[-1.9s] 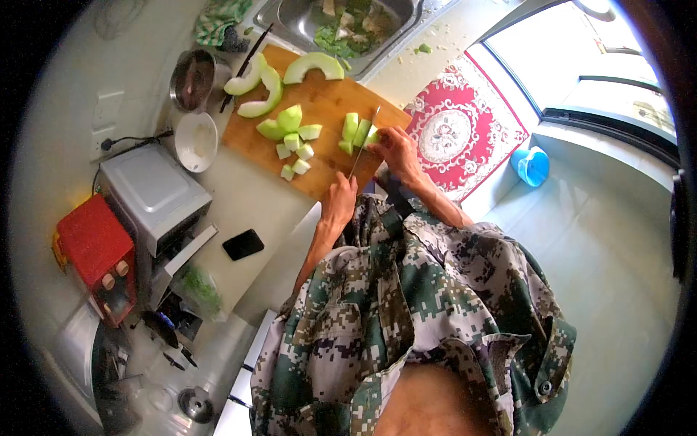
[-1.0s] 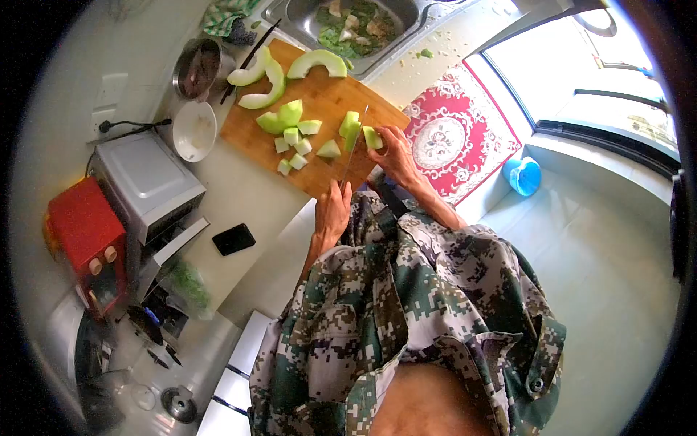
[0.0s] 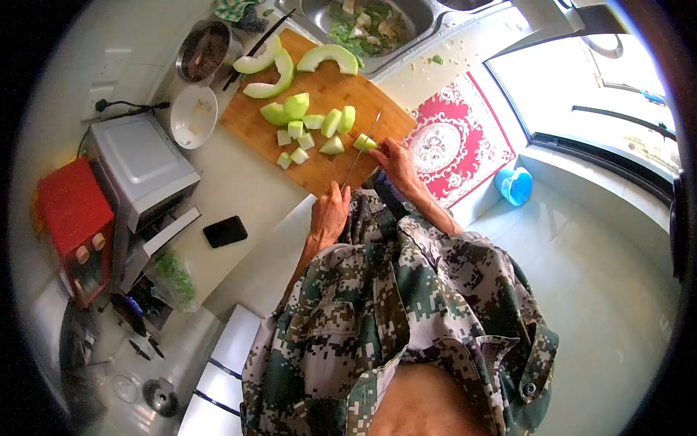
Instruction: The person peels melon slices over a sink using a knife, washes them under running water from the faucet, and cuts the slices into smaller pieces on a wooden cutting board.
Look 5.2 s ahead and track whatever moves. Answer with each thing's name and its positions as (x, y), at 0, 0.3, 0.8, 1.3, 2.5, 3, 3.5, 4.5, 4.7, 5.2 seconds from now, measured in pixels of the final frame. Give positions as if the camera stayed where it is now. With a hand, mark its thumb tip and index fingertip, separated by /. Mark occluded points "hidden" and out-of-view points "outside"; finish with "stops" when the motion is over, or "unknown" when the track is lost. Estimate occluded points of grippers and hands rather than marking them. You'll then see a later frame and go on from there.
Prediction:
kitchen knife: (358, 156) (358, 157) (363, 156) (361, 157) (314, 156) (310, 157) (317, 164) (363, 154) stops
triangular melon chunk: (332, 145) (332, 145) (332, 145) (332, 145) (327, 149) (309, 156) hidden hidden hidden hidden
oblong green melon chunk: (346, 119) (346, 119) (346, 119) (346, 119) (346, 119) (346, 119) (350, 106) (371, 129) stops
left hand: (348, 188)/(338, 194) (345, 189)/(334, 189) (347, 187)/(336, 188) (348, 183)/(337, 188) (314, 187)/(308, 193) (304, 191)/(292, 185) (308, 207)/(302, 205) (355, 187)/(344, 188) stops
right hand: (374, 153)/(381, 149) (375, 154)/(382, 151) (378, 155)/(382, 149) (377, 154)/(385, 152) (344, 159)/(333, 141) (320, 167)/(310, 151) (354, 110)/(351, 111) (381, 135)/(386, 128) (380, 135)/(384, 132) (376, 135)/(381, 132)

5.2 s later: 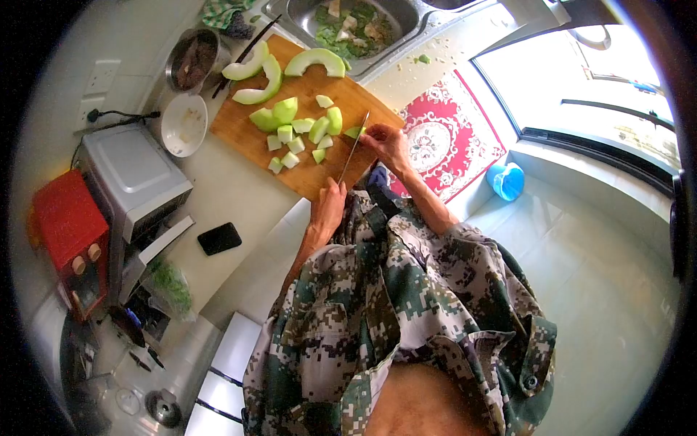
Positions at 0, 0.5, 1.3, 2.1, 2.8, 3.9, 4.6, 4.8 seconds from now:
kitchen knife: (351, 155) (311, 166) (312, 178) (349, 149) (347, 149) (353, 147) (314, 177) (327, 176)
left hand: (345, 185)/(333, 189) (309, 194)/(301, 200) (312, 212)/(306, 218) (337, 182)/(326, 188) (336, 182)/(323, 185) (338, 172)/(326, 175) (305, 209)/(297, 213) (316, 206)/(306, 207)
right hand: (362, 137)/(368, 133) (350, 143)/(352, 134) (329, 121)/(334, 111) (372, 136)/(378, 126) (375, 136)/(376, 130) (374, 132)/(378, 132) (329, 119)/(314, 114) (333, 108)/(327, 96)

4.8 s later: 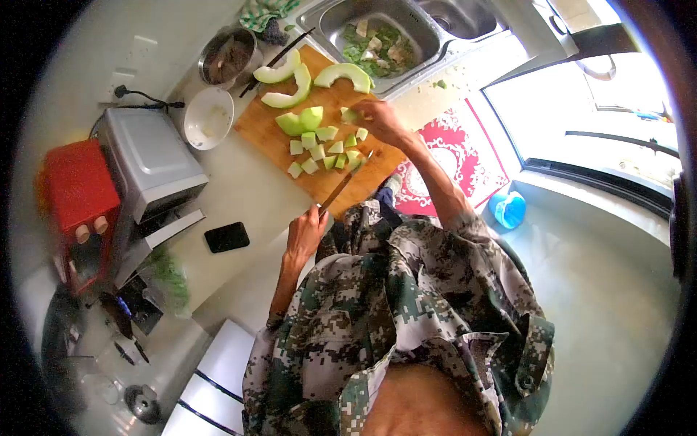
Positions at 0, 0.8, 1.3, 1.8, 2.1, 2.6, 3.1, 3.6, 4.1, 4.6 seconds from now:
kitchen knife: (341, 186) (360, 165) (363, 157) (363, 169) (359, 161) (329, 170) (324, 188) (342, 179) (317, 165) (302, 142)
thick green melon wedge: (300, 121) (300, 121) (300, 121) (300, 121) (300, 121) (300, 121) (291, 124) (315, 103) (350, 110) (331, 93)
left hand: (327, 213)/(317, 213) (346, 192)/(334, 197) (351, 183)/(340, 187) (348, 194)/(336, 198) (346, 188)/(335, 191) (316, 199)/(307, 196) (308, 226)/(299, 220) (330, 204)/(319, 203) (292, 179)/(285, 171) (277, 161)/(269, 156)
right hand: (354, 122)/(350, 110) (383, 155)/(389, 149) (382, 159)/(385, 155) (382, 155)/(387, 155) (377, 155)/(381, 155) (349, 157)/(349, 139) (307, 135)/(295, 115) (316, 108)/(317, 90) (357, 111)/(356, 110) (337, 101)/(340, 96)

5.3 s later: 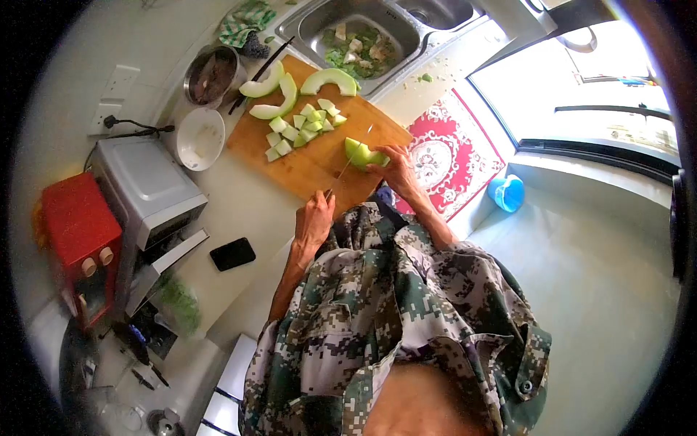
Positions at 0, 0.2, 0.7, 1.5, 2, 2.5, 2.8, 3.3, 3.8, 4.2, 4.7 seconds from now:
kitchen knife: (344, 168) (340, 170) (341, 169) (346, 173) (341, 167) (355, 176) (353, 178) (344, 161) (357, 175) (354, 175) (352, 170)
left hand: (333, 197)/(322, 201) (329, 198)/(318, 203) (328, 199)/(316, 204) (334, 204)/(322, 208) (334, 195)/(325, 201) (343, 207)/(333, 212) (342, 205)/(331, 209) (338, 188)/(327, 194) (345, 207)/(336, 209) (345, 203)/(334, 208) (343, 197)/(334, 201)

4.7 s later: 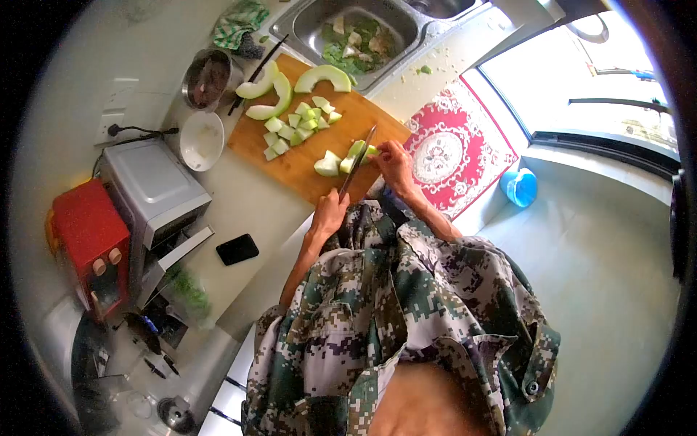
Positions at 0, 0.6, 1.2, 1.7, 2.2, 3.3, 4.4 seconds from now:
kitchen knife: (355, 166) (343, 162) (351, 170) (355, 168) (357, 171) (302, 165) (333, 172)
pale tapered melon chunk: hidden (338, 134) (338, 134) (338, 134) (338, 134) (330, 124) (363, 140)
left hand: (347, 194)/(338, 198) (340, 193)/(334, 197) (345, 200)/(336, 205) (348, 199)/(340, 202) (349, 200)/(339, 203) (300, 189)/(292, 194) (333, 204)/(325, 210)
right hand: (371, 156)/(379, 148) (370, 157)/(374, 145) (374, 158)/(373, 148) (369, 159)/(377, 151) (370, 156)/(375, 150) (330, 139)/(328, 122) (362, 154)/(374, 136)

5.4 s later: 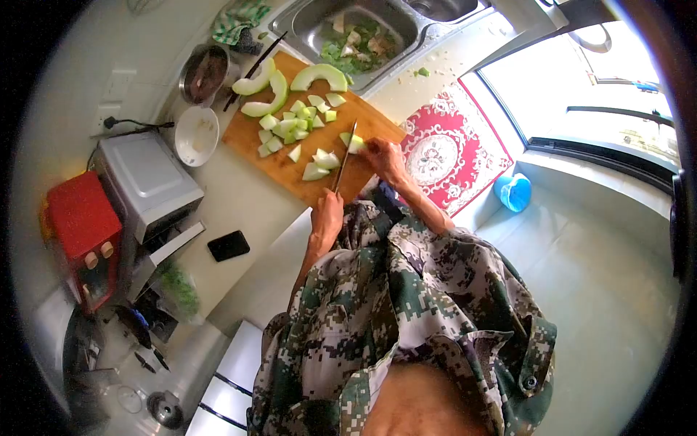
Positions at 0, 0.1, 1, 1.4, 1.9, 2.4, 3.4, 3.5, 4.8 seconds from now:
kitchen knife: (343, 162) (341, 161) (324, 164) (295, 174) (348, 168) (351, 164) (355, 170) stops
pale tapered melon chunk: (353, 143) (353, 143) (345, 135) (344, 129) (344, 129) (344, 129) (344, 129) (344, 129) (373, 140)
left hand: (338, 192)/(328, 197) (337, 194)/(330, 199) (328, 193)/(321, 203) (308, 206)/(303, 220) (338, 199)/(330, 203) (345, 196)/(335, 198) (348, 198)/(337, 202) (345, 198)/(336, 201) (351, 194)/(339, 198)
right hand: (363, 150)/(370, 148) (362, 151)/(369, 147) (349, 148)/(354, 132) (333, 173)/(326, 150) (367, 158)/(367, 147) (369, 159)/(368, 141) (371, 152)/(378, 148) (372, 151)/(378, 147) (381, 139)/(382, 144)

